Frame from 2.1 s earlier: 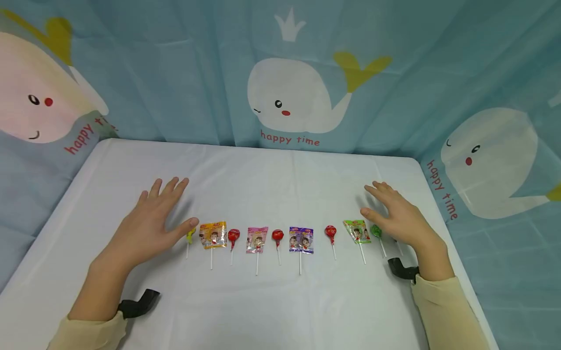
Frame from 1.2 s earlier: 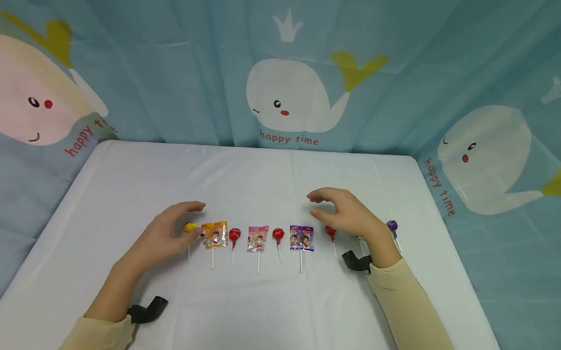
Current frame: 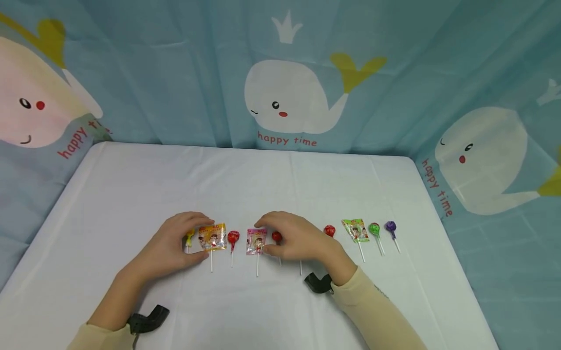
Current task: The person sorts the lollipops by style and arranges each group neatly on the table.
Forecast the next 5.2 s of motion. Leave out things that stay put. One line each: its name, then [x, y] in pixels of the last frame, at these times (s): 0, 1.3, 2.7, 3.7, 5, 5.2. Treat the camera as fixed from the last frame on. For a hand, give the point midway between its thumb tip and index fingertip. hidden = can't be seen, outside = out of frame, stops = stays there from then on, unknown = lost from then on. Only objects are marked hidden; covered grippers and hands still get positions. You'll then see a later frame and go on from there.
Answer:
orange flat-wrapped lollipop: [212, 238] [212, 237] [206, 206] [208, 199] stops
left hand: [202, 241] [205, 243] [199, 211] [200, 204] stops

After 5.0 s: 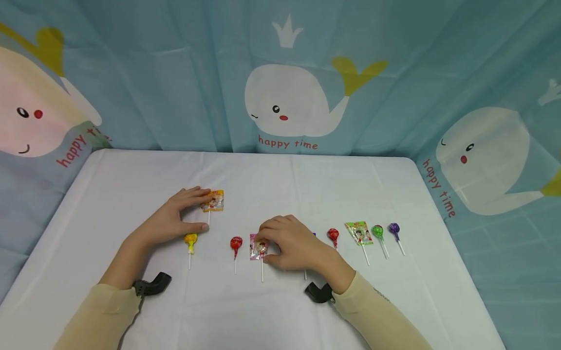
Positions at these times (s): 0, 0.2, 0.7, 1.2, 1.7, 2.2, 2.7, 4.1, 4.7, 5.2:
pink flat-wrapped lollipop: [260, 248] [260, 248] [260, 248] [260, 248] [260, 248] [262, 243] [264, 242] [257, 228] [247, 211] [239, 205]
right hand: [253, 253] [253, 253] [253, 253] [253, 252] [254, 250] [256, 247] [258, 249] [252, 233] [242, 215] [233, 210]

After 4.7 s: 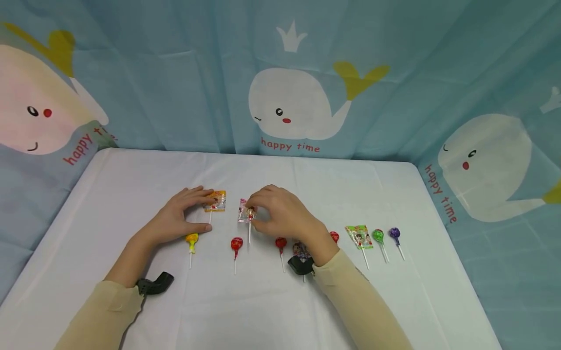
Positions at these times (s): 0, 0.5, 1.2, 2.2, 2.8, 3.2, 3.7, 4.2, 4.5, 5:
pink flat-wrapped lollipop: [248, 212] [240, 207] [234, 201] stops
right hand: [243, 217] [234, 211] [229, 205] [224, 202] [224, 205] [225, 205] [222, 205] [226, 205] [229, 206] [236, 208]

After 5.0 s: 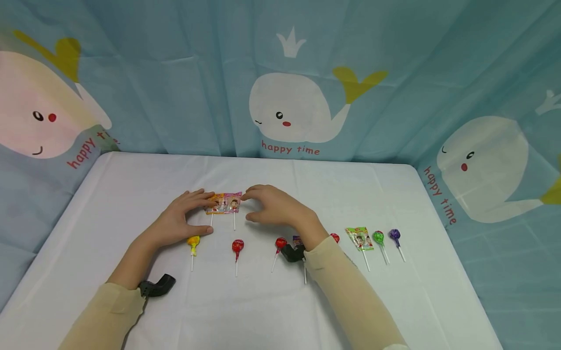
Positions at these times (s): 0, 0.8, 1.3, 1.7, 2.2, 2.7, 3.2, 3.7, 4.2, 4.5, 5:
right hand: [237, 210] [248, 216] [254, 220] [261, 223] [272, 227] [278, 233] [285, 242] [291, 248] stops

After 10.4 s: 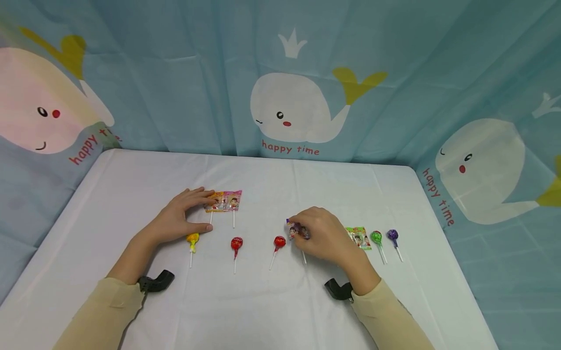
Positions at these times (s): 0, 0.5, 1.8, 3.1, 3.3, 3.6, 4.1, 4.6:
purple flat-wrapped lollipop: [298, 229] [296, 223] [278, 202] [257, 198] [253, 198] [250, 198] stops
right hand: [288, 231] [284, 224] [267, 202] [245, 197] [242, 198] [239, 198] stops

